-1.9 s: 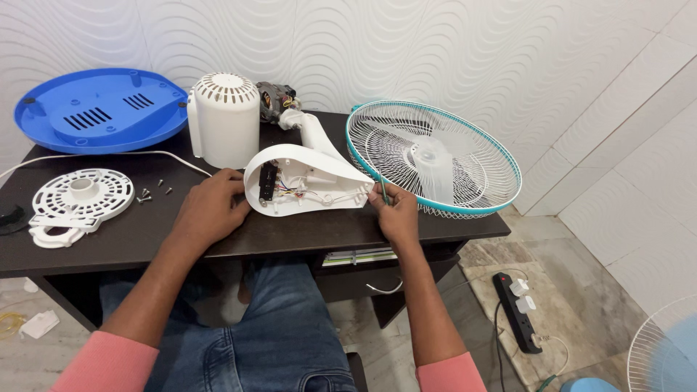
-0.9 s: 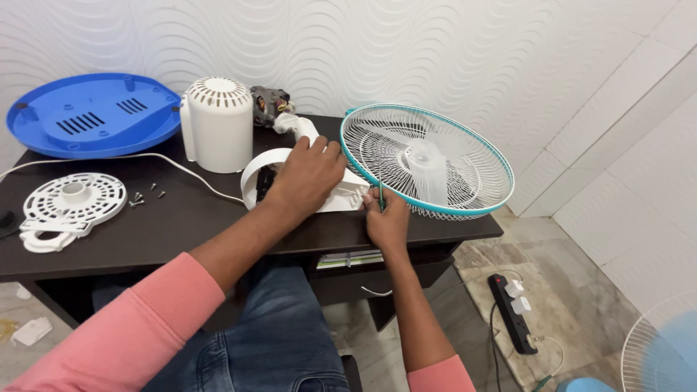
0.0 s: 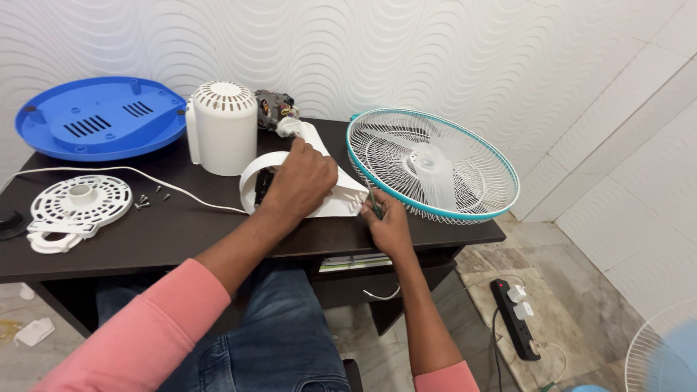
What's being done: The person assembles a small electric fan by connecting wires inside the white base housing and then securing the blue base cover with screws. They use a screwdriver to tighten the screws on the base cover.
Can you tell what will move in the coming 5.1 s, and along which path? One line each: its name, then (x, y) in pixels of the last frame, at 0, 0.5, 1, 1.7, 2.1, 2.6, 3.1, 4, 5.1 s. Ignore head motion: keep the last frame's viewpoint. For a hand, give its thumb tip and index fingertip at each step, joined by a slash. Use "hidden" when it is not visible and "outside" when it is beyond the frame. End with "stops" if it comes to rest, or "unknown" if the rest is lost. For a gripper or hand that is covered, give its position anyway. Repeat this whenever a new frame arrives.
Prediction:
blue round base cover: (101, 118) (101, 118) (101, 118) (98, 113) (90, 94) (26, 88) (246, 171) (319, 240) (299, 179)
green screwdriver: (375, 204) (380, 199) (386, 201) (385, 201) (386, 203) (402, 206) (384, 195) (430, 247) (396, 213)
white fan base housing: (300, 187) (290, 188) (285, 186) (278, 177) (284, 179) (256, 170) (256, 170) (256, 170) hidden
left hand: (324, 176)/(318, 173) (316, 181)/(316, 166) (210, 178)/(201, 147) (141, 157)/(136, 146) (95, 119)/(83, 116) (67, 212)/(91, 189) (226, 262)/(236, 245) (264, 303)/(228, 256) (246, 221)/(226, 182)
right hand: (360, 206)/(363, 190) (368, 215)/(365, 195) (370, 205)/(369, 200) (367, 203)/(367, 200) (369, 205)/(369, 202) (386, 189)/(382, 211) (347, 201)/(371, 199) (393, 259)/(415, 259) (369, 211)/(387, 212)

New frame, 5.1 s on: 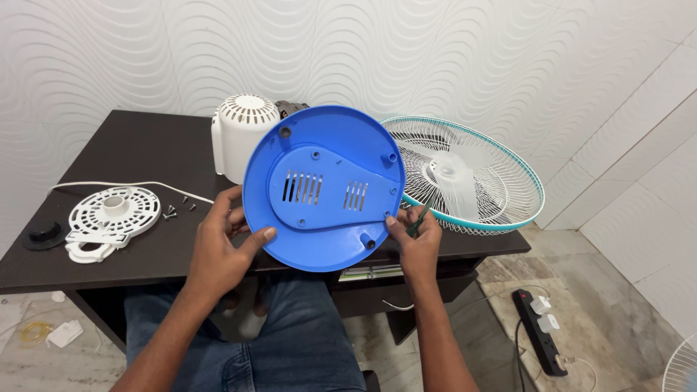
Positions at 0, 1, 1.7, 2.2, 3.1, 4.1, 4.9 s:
blue round base cover: (323, 188) (322, 199) (302, 211) (314, 191) (310, 181) (311, 194) (306, 222)
green screwdriver: (418, 221) (404, 225) (394, 223) (414, 211) (410, 202) (406, 212) (412, 237)
left hand: (272, 230)/(253, 190) (263, 224)/(241, 192) (261, 226)/(245, 187) (270, 203)/(252, 154) (263, 187)/(267, 182) (270, 200)/(268, 194) (260, 227)/(254, 217)
right hand: (390, 219)/(409, 221) (375, 224)/(384, 216) (363, 226)/(380, 225) (385, 201)/(406, 210) (377, 197)/(396, 192) (375, 205)/(389, 199) (385, 231)/(397, 238)

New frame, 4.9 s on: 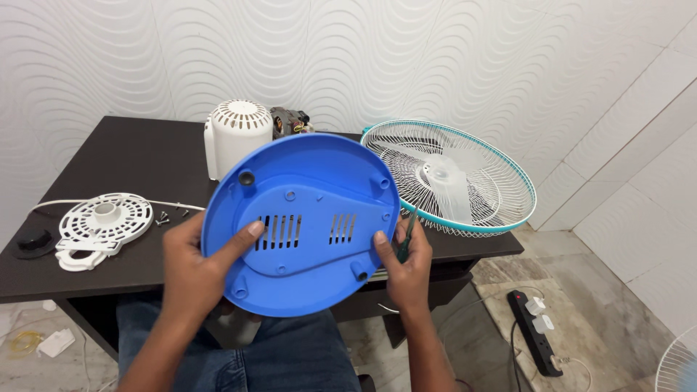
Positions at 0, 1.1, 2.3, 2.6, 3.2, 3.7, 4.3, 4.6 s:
blue round base cover: (301, 224) (300, 261) (313, 230) (314, 233) (313, 213) (312, 207) (307, 223) (309, 233)
green screwdriver: (407, 238) (428, 217) (406, 232) (403, 231) (406, 217) (408, 212) (401, 224) (402, 227)
left hand: (254, 230)/(249, 220) (227, 246)/(217, 193) (271, 226)/(254, 215) (274, 223)/(250, 206) (271, 224)/(247, 191) (270, 214)/(253, 187) (261, 222)/(248, 201) (263, 232)/(250, 211)
right hand: (380, 232)/(393, 239) (393, 216)/(418, 225) (371, 229)/(392, 228) (367, 231)/(384, 227) (370, 212)/(399, 211) (373, 207)/(401, 208) (387, 222)/(397, 215) (385, 231)/(395, 223)

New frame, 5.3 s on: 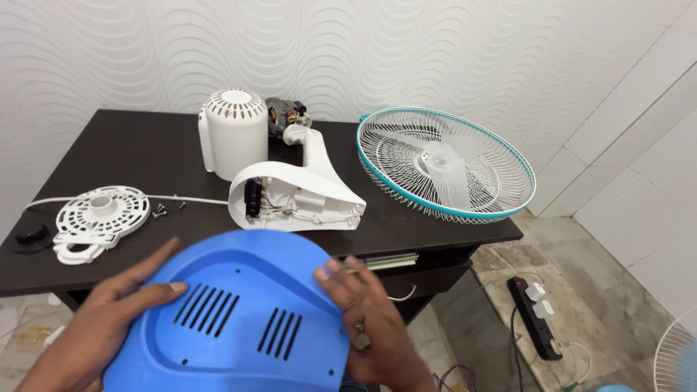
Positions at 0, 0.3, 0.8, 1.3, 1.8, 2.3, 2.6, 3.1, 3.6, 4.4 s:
blue round base cover: (234, 316) (276, 258) (289, 215) (298, 208) (301, 175) (302, 171) (304, 169) (303, 164) (308, 164) (302, 166)
green screwdriver: (402, 241) (403, 250) (386, 232) (389, 224) (405, 206) (409, 200) (403, 201) (389, 202) hidden hidden
left hand: (181, 284)/(179, 250) (177, 259)/(197, 268) (236, 221)/(234, 221) (236, 200)/(241, 198) (238, 179)/(246, 184) (262, 188)/(259, 189) (271, 180)/(264, 177) stops
right hand: (332, 322)/(352, 326) (348, 278)/(364, 258) (348, 235)/(373, 240) (353, 227)/(366, 220) (367, 195)/(398, 203) (370, 189)/(400, 196) (371, 189)/(395, 198) (365, 191)/(380, 200) (423, 189)/(400, 201) (369, 213)/(376, 208)

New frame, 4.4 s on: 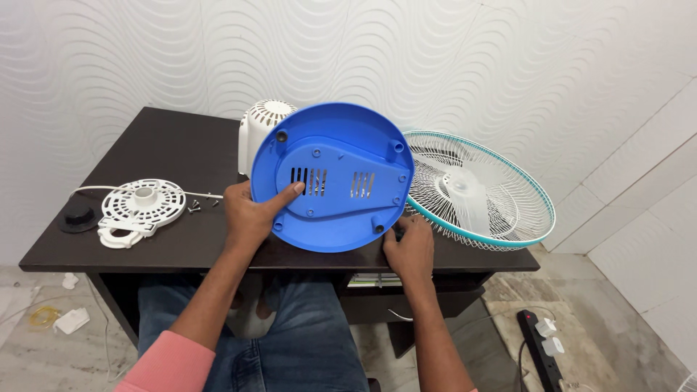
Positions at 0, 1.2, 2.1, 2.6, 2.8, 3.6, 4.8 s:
small metal screw: hidden hidden hidden hidden hidden (320, 169) (315, 155)
left hand: (299, 187)/(292, 183) (292, 184)/(284, 166) (301, 185)/(293, 175) (299, 183)/(293, 179) (301, 186)/(291, 183) stops
right hand: (388, 228)/(395, 224) (178, 204)/(179, 194) (187, 212)/(191, 201) (190, 220)/(194, 212) (186, 236)/(192, 222) (324, 172)/(325, 159) (314, 155)/(316, 157)

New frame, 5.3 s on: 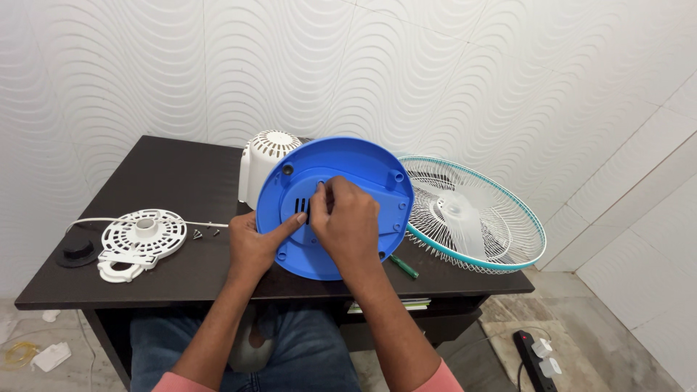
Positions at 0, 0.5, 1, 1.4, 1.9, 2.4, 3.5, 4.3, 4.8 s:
green screwdriver: (402, 266) (402, 266) (402, 266) (402, 266) (402, 266) (402, 266) (435, 261) (342, 211) (327, 200)
right hand: (320, 188)/(325, 196) (319, 184)/(328, 197) (317, 185)/(327, 196) (319, 186)/(326, 196) (318, 181)/(325, 196) (317, 185)/(321, 206) (427, 246)/(434, 248) (337, 209)/(337, 196) (329, 208)/(337, 209)

